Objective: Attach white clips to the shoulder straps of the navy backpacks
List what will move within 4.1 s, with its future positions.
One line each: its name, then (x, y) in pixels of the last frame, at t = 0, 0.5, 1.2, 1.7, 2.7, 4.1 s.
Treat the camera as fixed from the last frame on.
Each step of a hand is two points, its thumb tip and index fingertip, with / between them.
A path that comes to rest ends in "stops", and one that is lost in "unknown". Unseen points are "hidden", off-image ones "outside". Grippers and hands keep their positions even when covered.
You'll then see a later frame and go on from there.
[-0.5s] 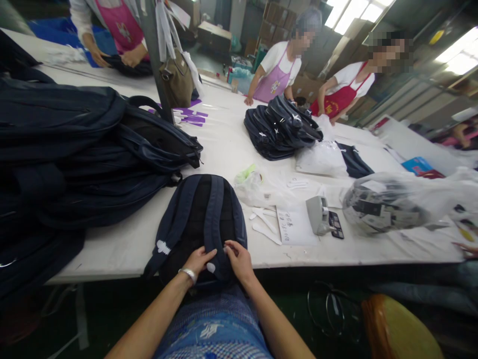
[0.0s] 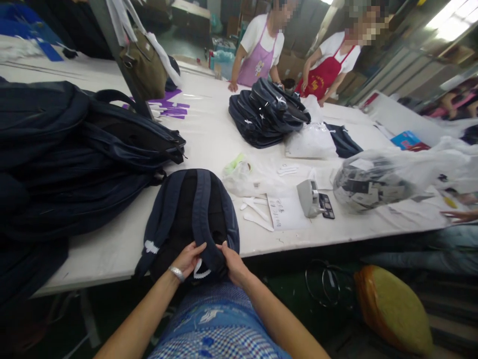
white plastic strap clip: (199, 271) (199, 285) hidden hidden hidden hidden
left hand: (208, 245)/(208, 240) (206, 244)/(206, 241) (223, 239)/(219, 237) stops
right hand: (224, 244)/(212, 248) (212, 272)/(213, 273) (227, 235)/(218, 223) (220, 229)/(218, 232) (228, 231)/(221, 222) (255, 204)/(254, 207)

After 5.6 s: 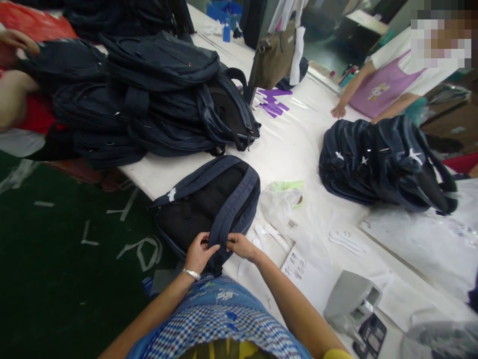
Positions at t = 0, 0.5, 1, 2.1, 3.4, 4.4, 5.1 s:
white plastic strap clip: (226, 242) (207, 241) (215, 245) (208, 242) stops
left hand: (220, 245)/(212, 236) (221, 246)/(212, 235) (218, 245)/(210, 234) (215, 246)/(211, 238) (204, 242)/(207, 242) (205, 243)/(201, 240) (201, 243)/(198, 242)
right hand: (227, 246)/(220, 248) (227, 244)/(220, 237) (231, 243)/(226, 244) (213, 243)/(210, 244) (211, 242)/(212, 244) (212, 243)/(212, 250) (214, 242)/(213, 249)

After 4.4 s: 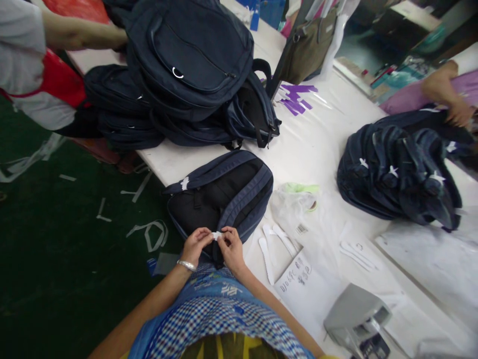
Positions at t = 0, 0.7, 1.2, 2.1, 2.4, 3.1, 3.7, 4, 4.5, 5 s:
navy backpack with black back panel: (219, 201) (219, 201) (219, 201) (219, 201) (226, 199) (223, 192) stops
white plastic strap clip: (217, 235) (216, 234) (226, 235) (234, 237) (234, 235) (235, 230) stops
white plastic strap clip: (184, 182) (184, 182) (184, 182) (184, 182) (184, 182) (191, 187) (194, 190) (192, 186) (196, 194) (217, 222)
left hand: (214, 235)/(210, 232) (210, 235)/(206, 232) (224, 233)/(221, 226) (218, 222)/(222, 221) (186, 194)/(185, 189) (191, 190)/(199, 185) (195, 186)/(198, 189) (190, 182)/(195, 184) (190, 179)/(195, 185) (180, 175)/(186, 175)
right hand: (221, 236)/(220, 243) (222, 235)/(221, 242) (230, 237)/(230, 232) (247, 234)/(249, 229) (224, 218)/(222, 215) (192, 196)/(194, 199) (195, 199)/(198, 197) (195, 193)/(206, 186) (192, 200)/(195, 199) (215, 220)/(227, 209)

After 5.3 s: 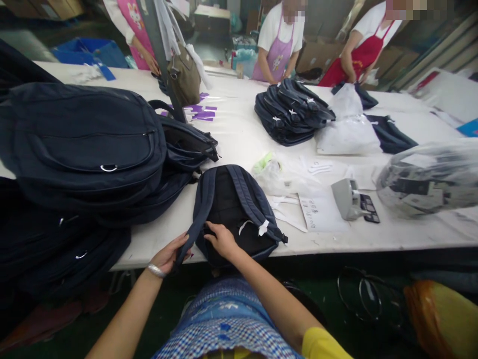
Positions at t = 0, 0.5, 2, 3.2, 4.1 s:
white plastic strap clip: (243, 226) (243, 226) (244, 226) (221, 225) (227, 239)
left hand: (191, 239)/(192, 233) (197, 239)/(199, 231) (213, 240)/(213, 238) (208, 241)/(211, 237) (207, 241)/(210, 236)
right hand: (206, 235)/(204, 223) (206, 237)/(206, 226) (252, 227)/(245, 222) (225, 232)/(222, 225) (231, 233)/(227, 230)

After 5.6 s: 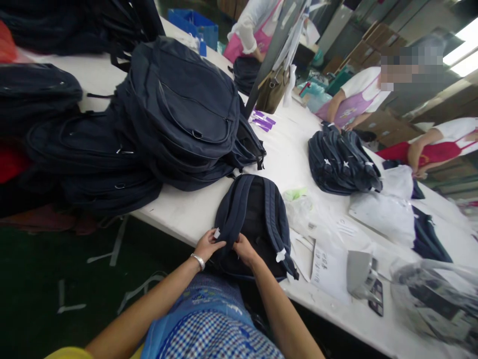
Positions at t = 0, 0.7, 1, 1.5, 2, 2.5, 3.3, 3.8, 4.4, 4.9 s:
white plastic strap clip: (217, 233) (227, 243) (226, 244) (220, 237) stops
left hand: (226, 242)/(219, 231) (227, 243)/(219, 231) (227, 242)/(219, 231) (226, 243)/(219, 229) (220, 238)/(220, 232) (221, 237)/(218, 236) (220, 239)/(219, 237) (219, 236)/(218, 231) (221, 237)/(219, 232) (218, 234)/(211, 234)
right hand: (225, 242)/(224, 233) (235, 248)/(237, 240) (236, 253)/(232, 249) (230, 249)/(223, 248) (225, 237)/(224, 238) (222, 237)/(222, 239) (225, 238)/(224, 241) (222, 237)/(223, 237) (222, 236)/(222, 241) (227, 237)/(224, 244)

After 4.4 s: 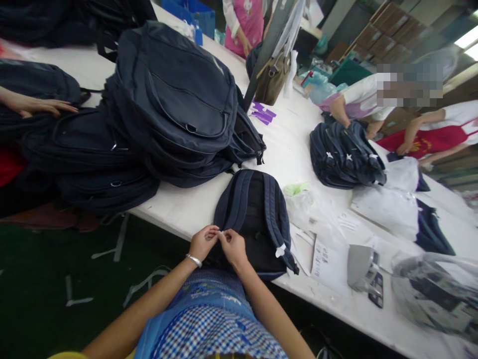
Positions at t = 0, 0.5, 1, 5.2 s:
left hand: (220, 233)/(219, 229) (217, 230)/(210, 230) (219, 227)/(220, 228) (155, 123)/(162, 113)
right hand: (221, 232)/(222, 238) (226, 233)/(224, 240) (233, 238)/(233, 242) (217, 139)/(207, 125)

